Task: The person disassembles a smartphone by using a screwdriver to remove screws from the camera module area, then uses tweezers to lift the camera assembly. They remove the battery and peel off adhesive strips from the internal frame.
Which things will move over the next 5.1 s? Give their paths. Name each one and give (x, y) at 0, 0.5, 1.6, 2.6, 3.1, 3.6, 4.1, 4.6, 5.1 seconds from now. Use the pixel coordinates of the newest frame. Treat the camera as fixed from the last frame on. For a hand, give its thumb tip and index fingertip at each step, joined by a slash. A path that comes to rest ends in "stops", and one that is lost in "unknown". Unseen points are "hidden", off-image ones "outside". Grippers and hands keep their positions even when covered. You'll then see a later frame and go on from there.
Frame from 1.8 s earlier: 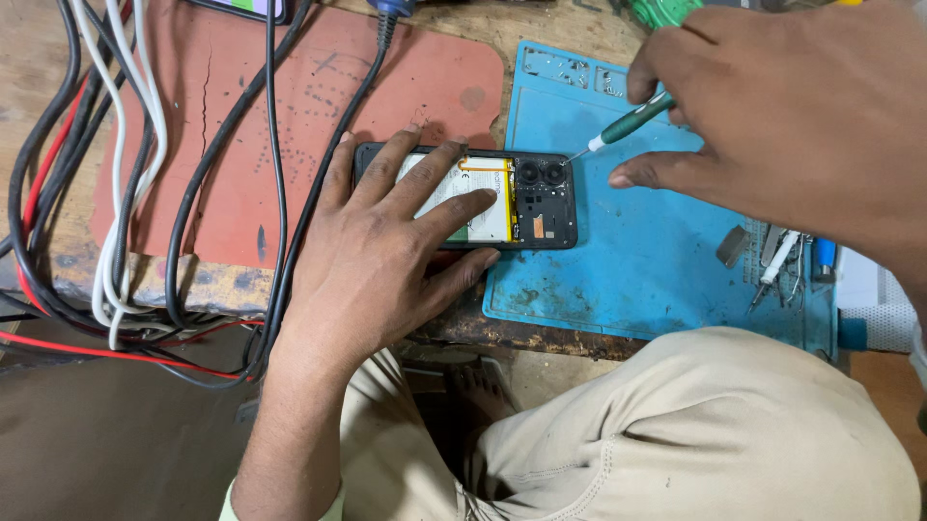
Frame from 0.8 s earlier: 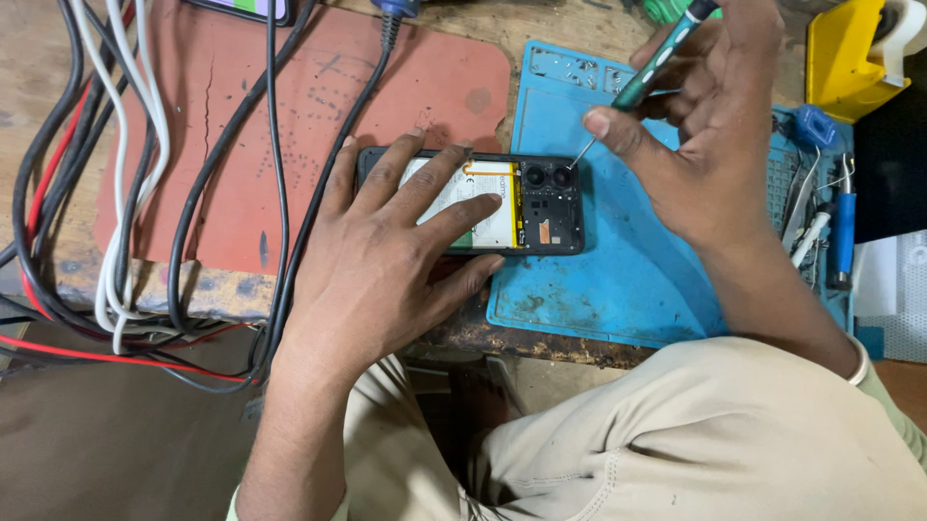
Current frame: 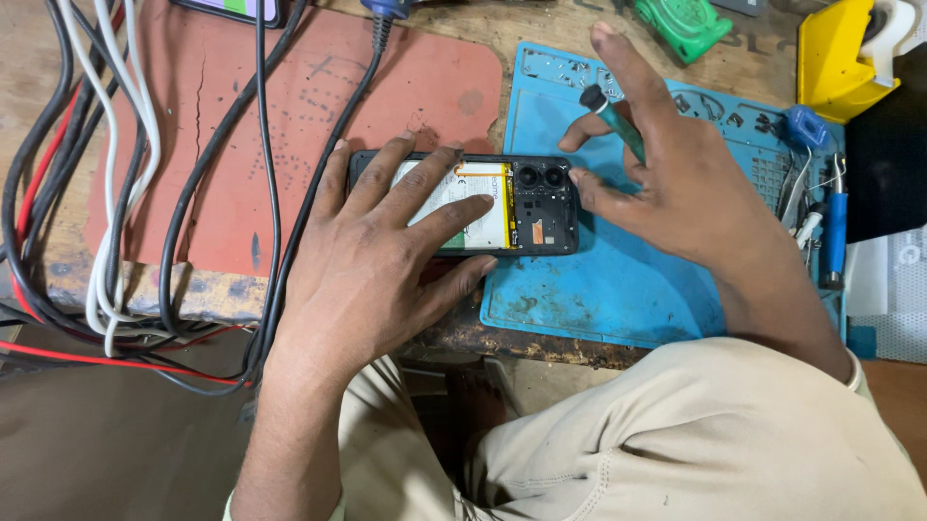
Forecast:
green precision screwdriver: (620, 127) (552, 169) hidden (683, 196) (658, 193) (647, 192) (642, 199) (658, 192) (631, 157)
right hand: (594, 193)/(615, 52) (582, 179)/(534, 97) outside (647, 212)/(655, 192) (615, 229)/(641, 164) (636, 232)/(683, 196) (628, 242)/(687, 178) (632, 215)/(672, 180) (655, 160)/(685, 87)

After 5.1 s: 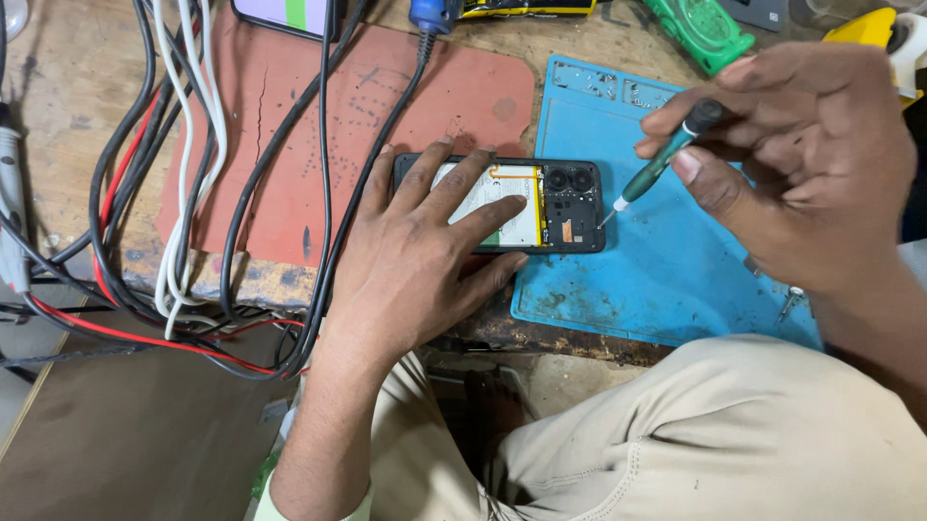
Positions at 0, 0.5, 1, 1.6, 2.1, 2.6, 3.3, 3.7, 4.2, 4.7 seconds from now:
green precision screwdriver: (658, 162) (671, 154) (675, 181) (680, 233) (657, 233) (652, 225) (674, 216) (668, 214) (673, 170) (639, 183)
right hand: (680, 165)/(711, 97) (646, 202)/(742, 104) (653, 222)/(730, 132) (665, 254)/(694, 222) (649, 255)/(660, 225) (671, 233)/(731, 212) (663, 253)/(696, 199) (667, 239)/(679, 200) (676, 196)/(671, 167) (660, 197)/(707, 166)

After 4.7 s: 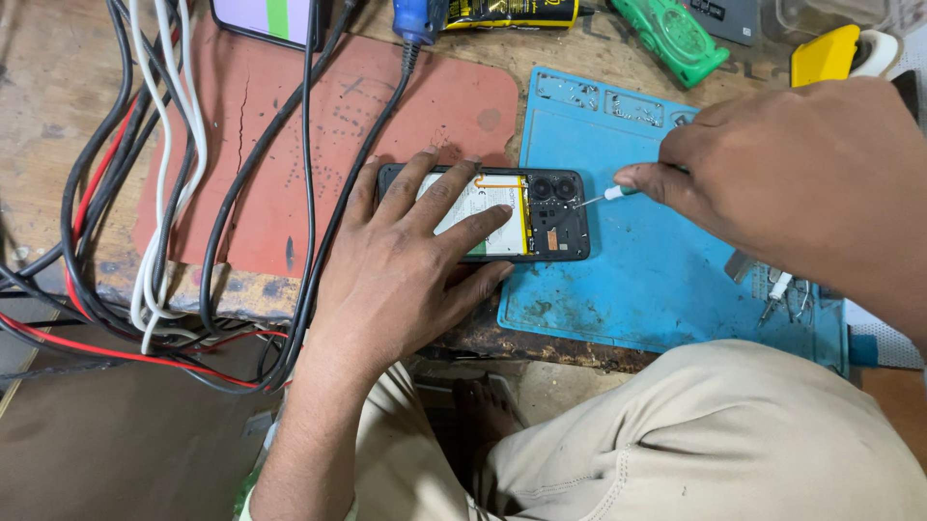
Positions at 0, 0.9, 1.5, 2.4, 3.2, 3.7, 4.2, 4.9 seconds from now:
green precision screwdriver: (623, 191) (613, 192) (626, 184) (582, 211) (576, 218) (559, 223) (583, 211) (565, 216)
right hand: (644, 205)/(688, 175) (621, 205)/(703, 182) (628, 204)/(657, 171) (637, 231)/(620, 218) (630, 240)/(619, 220) (592, 238)/(638, 207) (600, 237)/(653, 197) (605, 226)/(624, 197)

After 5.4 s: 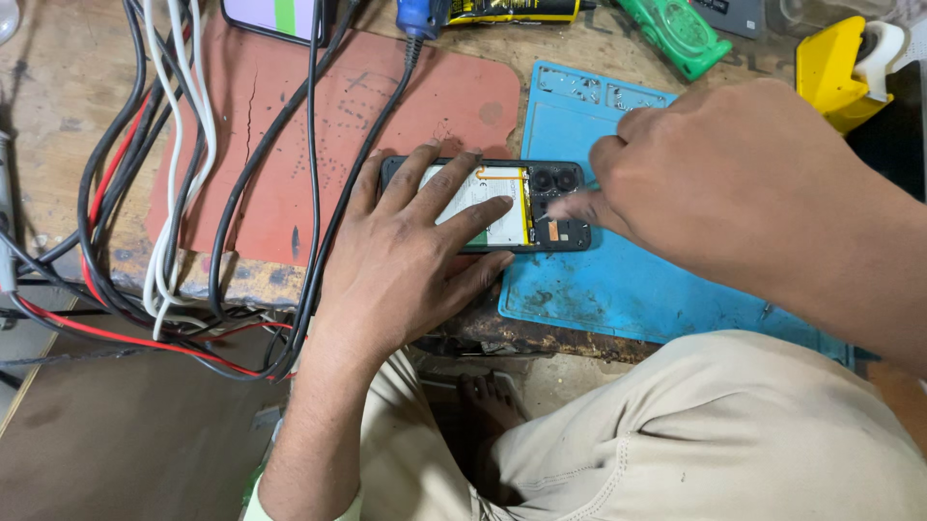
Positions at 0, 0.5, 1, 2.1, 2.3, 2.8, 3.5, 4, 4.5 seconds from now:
green precision screwdriver: (558, 211) (564, 210) (580, 196) (631, 195) (629, 207) (628, 212) (622, 210) (578, 225) hidden
right hand: (606, 209)/(645, 183) (602, 217)/(617, 191) (604, 207)/(644, 183) (663, 229)/(617, 212) (660, 239)/(607, 225) (653, 243)/(607, 229) (617, 258)/(600, 217) (634, 238)/(650, 216) (609, 246)/(601, 221)

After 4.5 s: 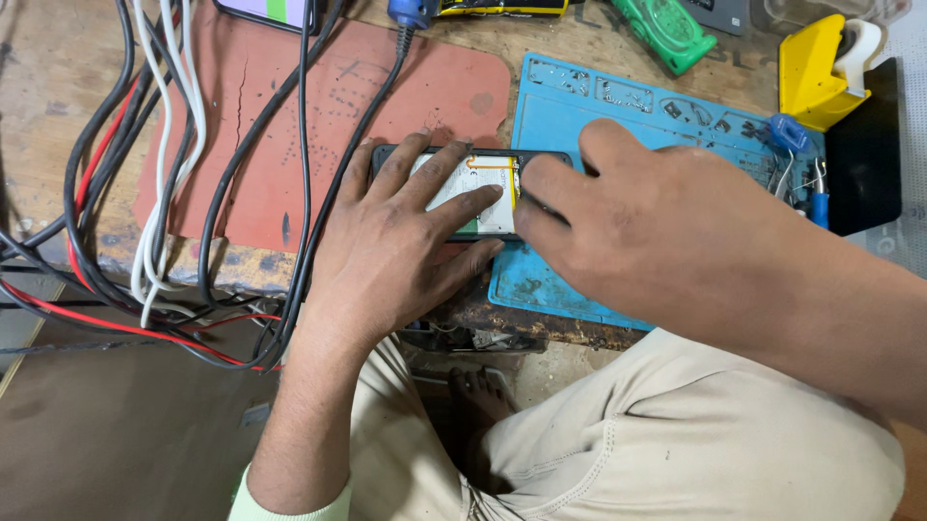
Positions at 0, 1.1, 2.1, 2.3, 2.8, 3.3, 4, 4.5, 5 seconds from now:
green precision screwdriver: hidden (557, 218) (619, 189) (627, 199) (626, 211) (616, 213) (603, 215) (645, 224) (651, 189)
right hand: (597, 236)/(589, 211) (593, 226)/(630, 207) (632, 216)/(612, 202) (634, 222)/(630, 194) (601, 227)/(598, 191) (593, 235)/(581, 215) (600, 235)/(589, 197) (601, 223)/(591, 199) (615, 181)/(619, 170)

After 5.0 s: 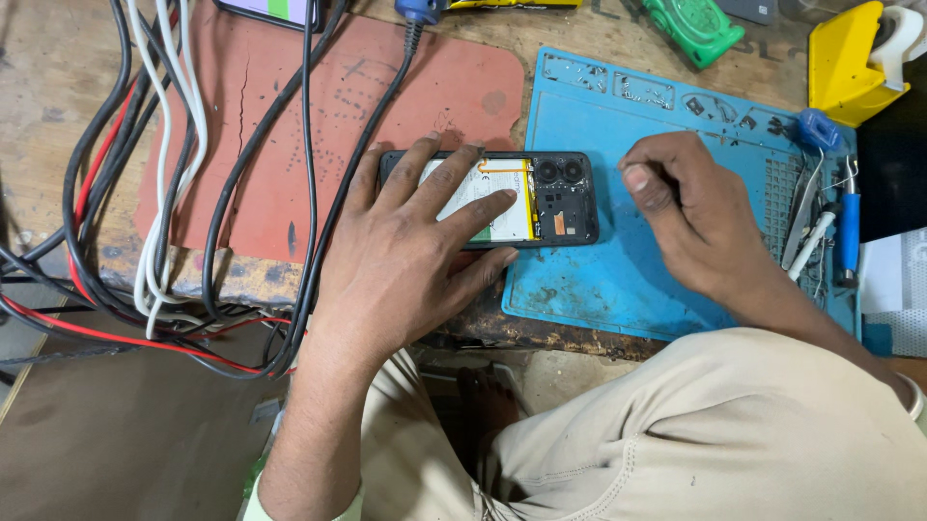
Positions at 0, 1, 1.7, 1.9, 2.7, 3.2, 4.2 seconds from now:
green precision screwdriver: (669, 188) hidden (633, 198) (622, 205) hidden hidden (661, 205)
left hand: (507, 254)/(506, 196) (506, 255)/(505, 196) (509, 260)/(515, 158) (515, 261)/(524, 171) (524, 255)/(518, 197) (514, 261)/(512, 232) (510, 245)/(503, 218)
right hand: (631, 180)/(635, 168) (640, 148)/(632, 140) (579, 200)/(570, 176) (573, 214)/(564, 189) (563, 226)/(558, 207) (558, 224)/(549, 203) outside

